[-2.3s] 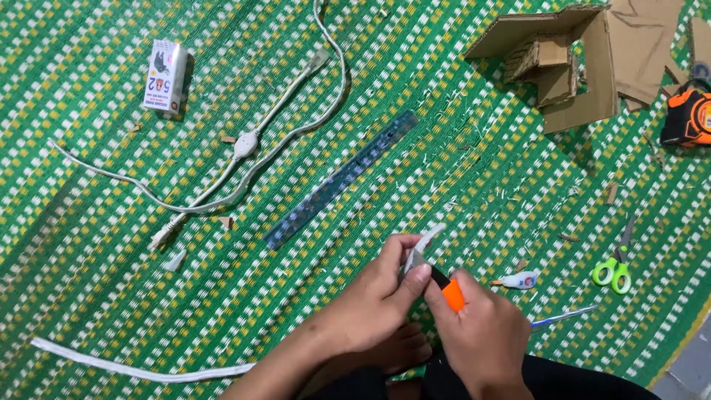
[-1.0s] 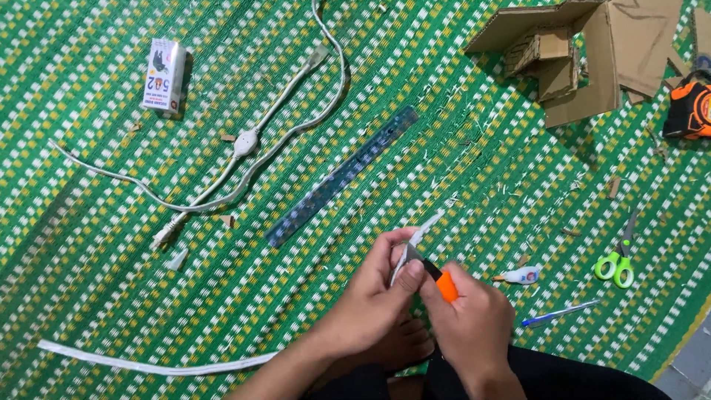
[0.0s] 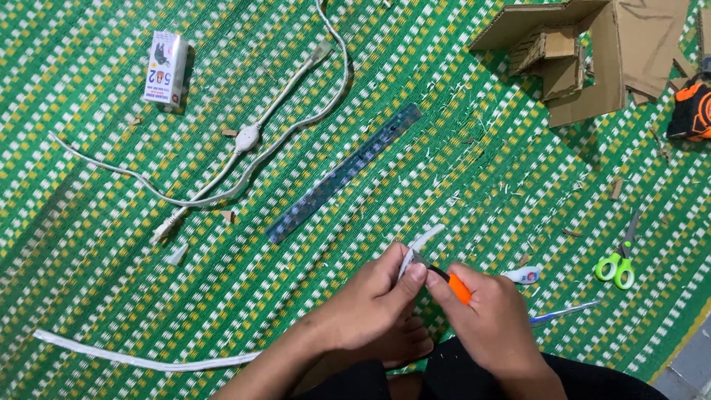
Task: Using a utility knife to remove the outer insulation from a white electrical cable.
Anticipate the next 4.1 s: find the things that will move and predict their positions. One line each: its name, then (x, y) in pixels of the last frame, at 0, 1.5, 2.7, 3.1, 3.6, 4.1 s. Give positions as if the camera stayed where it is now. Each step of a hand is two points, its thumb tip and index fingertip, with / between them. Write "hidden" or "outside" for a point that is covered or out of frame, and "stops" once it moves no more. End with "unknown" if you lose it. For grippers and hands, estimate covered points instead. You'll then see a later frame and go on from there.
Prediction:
orange and black utility knife: (459, 289) (457, 301) (466, 294) (463, 297) (457, 302) (461, 305)
left hand: (420, 270)/(407, 285) (433, 292)/(418, 295) (434, 285)/(406, 281) (439, 288)/(408, 284) (435, 291)/(406, 286) (441, 301)/(404, 293)
right hand: (433, 281)/(455, 313) (440, 297)/(465, 315) (435, 291)/(474, 310) (436, 294)/(473, 305) (429, 296)/(467, 314) (436, 300)/(450, 322)

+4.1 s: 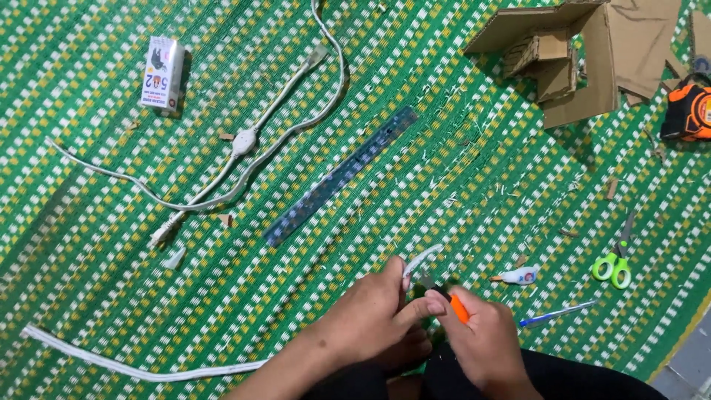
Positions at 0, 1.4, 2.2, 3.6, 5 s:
orange and black utility knife: (459, 309) (455, 325) (459, 297) (447, 299) (449, 310)
left hand: (438, 305)/(402, 297) (410, 287)/(413, 278) (382, 245)/(396, 221) (409, 276)/(412, 296) (420, 285)/(417, 306)
right hand: (434, 304)/(447, 326) (440, 290)/(438, 320) (458, 279)/(443, 255) (431, 285)/(423, 308) (432, 292)/(426, 326)

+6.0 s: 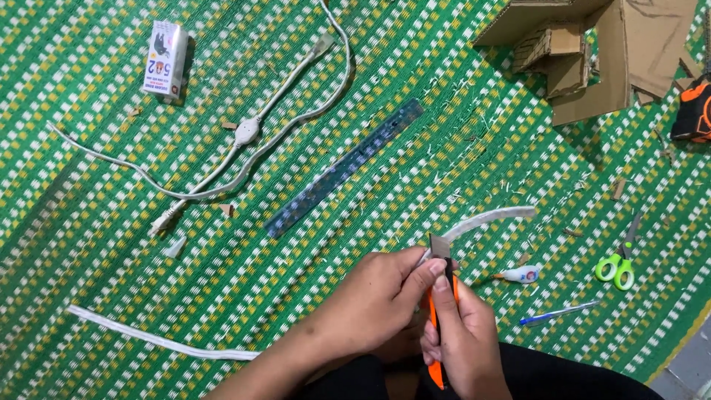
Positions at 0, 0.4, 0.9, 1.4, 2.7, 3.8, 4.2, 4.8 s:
orange and black utility knife: (444, 302) (443, 302) (456, 297) (457, 300) (457, 305) (449, 313) (449, 321) (450, 319)
left hand: (433, 271)/(429, 293) (435, 269)/(427, 292) (436, 273)/(426, 298) (435, 274)/(425, 299) (434, 276)/(426, 305) (433, 279)/(424, 308) (432, 282)/(426, 312) (436, 277)/(434, 304)
right hand: (440, 283)/(419, 298) (444, 283)/(418, 291) (445, 282)/(424, 302) (445, 281)/(436, 316) (444, 287)/(440, 320) (445, 292)/(439, 327) (448, 289)/(440, 329) (450, 283)/(436, 317)

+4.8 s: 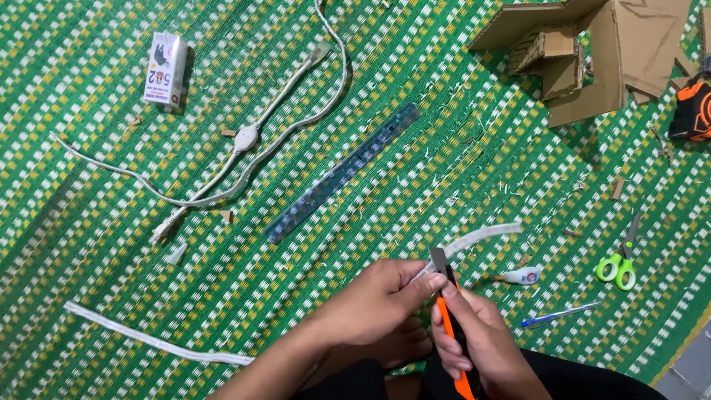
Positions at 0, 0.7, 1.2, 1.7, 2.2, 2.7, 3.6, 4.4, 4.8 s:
orange and black utility knife: (452, 322) (459, 312) (467, 308) (492, 291) (494, 291) (497, 292) (485, 293) (490, 293) (493, 291)
flat white electrical cable: (241, 360) (240, 360) (241, 360) (242, 360) (241, 342) stops
left hand: (437, 281)/(435, 308) (435, 279)/(428, 306) (434, 276)/(444, 291) (440, 292)/(425, 326) (436, 279)/(444, 270) (429, 274)/(428, 272) (409, 281)/(416, 270) (424, 260)/(417, 256) (430, 256)/(414, 259)
right hand: (451, 286)/(438, 320) (449, 289)/(440, 319) (467, 284)/(452, 309) (464, 276)/(458, 263) (456, 274)/(455, 282) stops

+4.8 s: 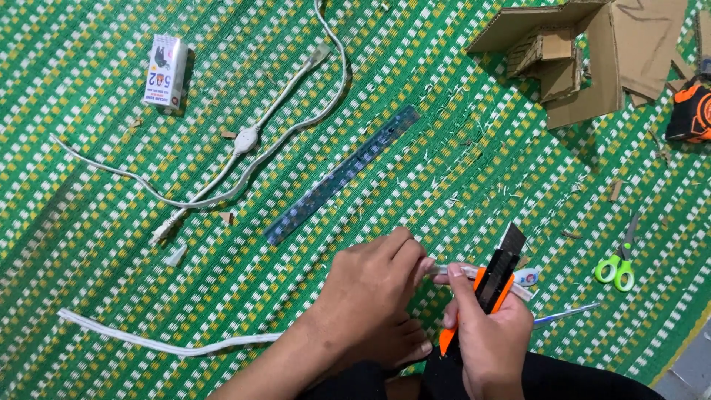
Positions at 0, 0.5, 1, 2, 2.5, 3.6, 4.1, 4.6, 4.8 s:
left hand: (427, 255)/(411, 259) (421, 258)/(408, 259) (399, 277)/(411, 261) (395, 277)/(421, 262) (399, 280)/(420, 262) (411, 277)/(417, 274) (409, 270)/(420, 265) (387, 273)/(424, 251) (386, 275)/(428, 249)

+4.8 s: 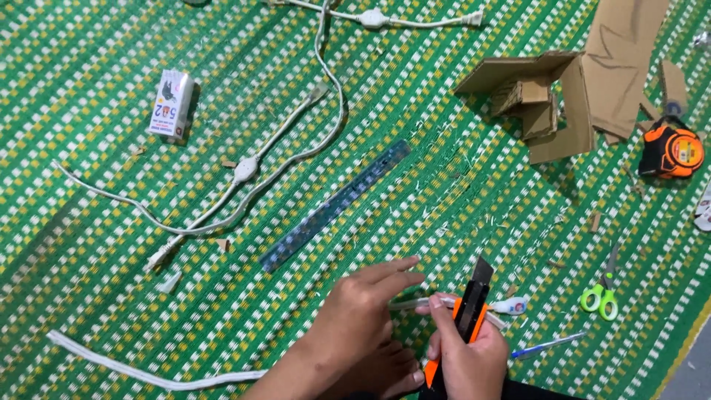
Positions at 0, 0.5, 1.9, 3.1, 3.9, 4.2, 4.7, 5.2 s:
orange and black utility knife: (468, 317) (474, 311) (509, 322) (458, 308) (454, 306) (462, 303) stops
flat white electrical cable: (231, 377) (73, 355) (241, 372) (243, 363) (238, 364) (240, 363) stops
left hand: (377, 303)/(417, 278) (413, 308)/(420, 301) (412, 311)/(424, 299) (409, 307)/(408, 301) (400, 303)/(389, 305) (400, 304)/(396, 302) (397, 308)/(393, 307) (393, 305)/(393, 305)
right hand: (437, 305)/(435, 308) (447, 298)/(445, 300) (521, 291)/(491, 291) (428, 294)/(425, 288) (416, 295)/(419, 296) (422, 292)/(424, 292) (421, 297)/(426, 299) (421, 292)/(424, 290)

